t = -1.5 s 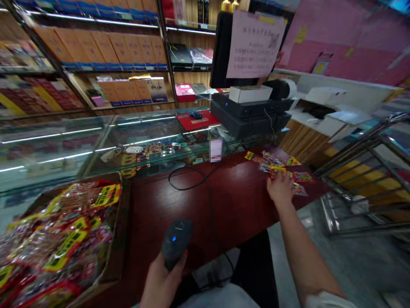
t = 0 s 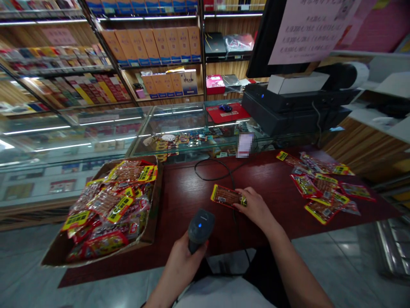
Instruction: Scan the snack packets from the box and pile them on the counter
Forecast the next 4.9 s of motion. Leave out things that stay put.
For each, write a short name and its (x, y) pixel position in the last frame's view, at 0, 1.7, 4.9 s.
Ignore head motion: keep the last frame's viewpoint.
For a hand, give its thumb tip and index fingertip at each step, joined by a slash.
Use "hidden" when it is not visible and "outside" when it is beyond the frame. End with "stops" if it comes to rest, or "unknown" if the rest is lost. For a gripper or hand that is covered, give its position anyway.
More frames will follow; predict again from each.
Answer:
grey handheld barcode scanner: (201, 228) (169, 241) (193, 229)
yellow-ended spicy strip packet: (229, 197) (116, 180) hidden
left hand: (206, 242)/(204, 243) (176, 256)/(175, 259) (202, 242)/(199, 248)
right hand: (237, 204)/(235, 191) (130, 189)/(117, 190) (289, 201)/(287, 193)

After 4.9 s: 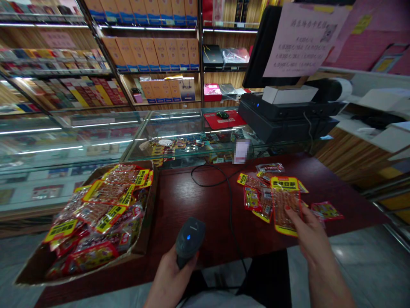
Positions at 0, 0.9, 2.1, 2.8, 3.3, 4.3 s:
grey handheld barcode scanner: (190, 239) (201, 252) hidden (167, 261) (198, 212) (197, 236)
large yellow-ended spicy strip packet: (286, 205) (212, 205) (109, 220) (93, 244) stops
small red snack packet: (252, 198) (252, 198) (252, 198) (252, 198) (252, 198) (239, 206)
left hand: (198, 252)/(194, 259) (199, 274)/(205, 267) unknown
right hand: (286, 208)/(284, 200) (220, 206)/(214, 199) (118, 224)/(100, 214) (228, 195)/(224, 188) (248, 200)/(252, 190) (244, 214)/(243, 198)

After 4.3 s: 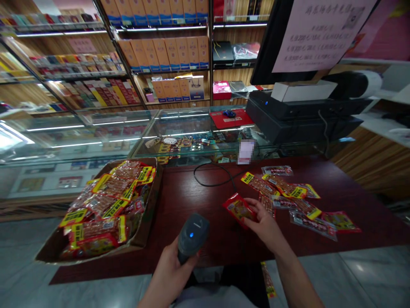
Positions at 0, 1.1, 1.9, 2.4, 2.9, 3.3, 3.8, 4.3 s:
grey handheld barcode scanner: (193, 235) (187, 255) (144, 277) (182, 244) (187, 241) (185, 243) stops
small red snack packet: (238, 208) (209, 204) (120, 209) (127, 211) stops
yellow-ended spicy strip packet: (266, 204) (266, 204) (266, 204) (266, 204) (256, 214) (250, 212) (221, 199) (217, 201)
left hand: (196, 252)/(197, 247) (180, 284)/(189, 278) (155, 286)/(152, 300) (186, 261)/(183, 272) (192, 255)/(190, 262) (190, 258)/(187, 267) (190, 261)/(186, 269) (191, 263)/(185, 272)
right hand: (243, 217)/(243, 200) (215, 202)/(213, 191) (126, 216)/(117, 196) (242, 200)/(241, 190) (254, 218)/(260, 211) (248, 207)/(252, 192) (227, 205)/(231, 202) (221, 208)/(224, 204)

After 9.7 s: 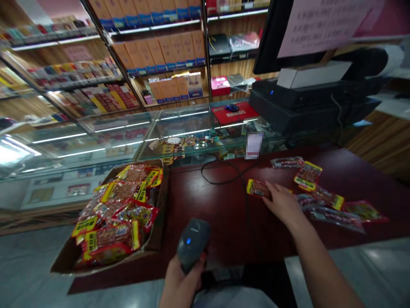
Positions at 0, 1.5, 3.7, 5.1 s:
grey handheld barcode scanner: (193, 242) (193, 255) (189, 254) (167, 263)
yellow-ended spicy strip packet: (265, 190) (223, 213) hidden hidden
slim clear snack packet: (287, 163) (287, 163) (254, 189) (150, 159)
left hand: (205, 259)/(200, 276) (199, 276)/(200, 280) (201, 269)/(196, 282) (180, 275)/(177, 286)
right hand: (264, 198)/(264, 185) (230, 212)/(219, 198) (257, 196)/(253, 188) (165, 166)/(155, 160)

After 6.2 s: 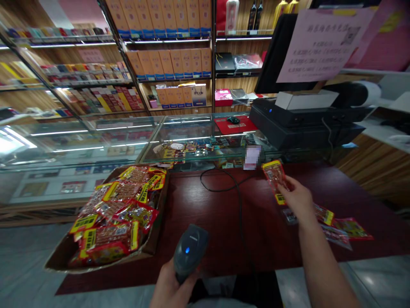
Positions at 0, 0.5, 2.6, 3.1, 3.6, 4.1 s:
grey handheld barcode scanner: (190, 251) (193, 254) (160, 266) (180, 256) (196, 249) (194, 250)
yellow-ended spicy strip packet: (276, 180) (222, 208) (132, 172) hidden hidden hidden
slim clear snack packet: (291, 216) (291, 216) (291, 216) (266, 212) (245, 209) (238, 205)
left hand: (201, 263)/(196, 272) (197, 271)/(199, 270) (171, 281)/(169, 286) unknown
right hand: (275, 185)/(279, 175) (230, 209)/(224, 201) (137, 170)/(139, 163) (278, 202)/(270, 192) (251, 212)/(242, 202) (245, 213)/(242, 205)

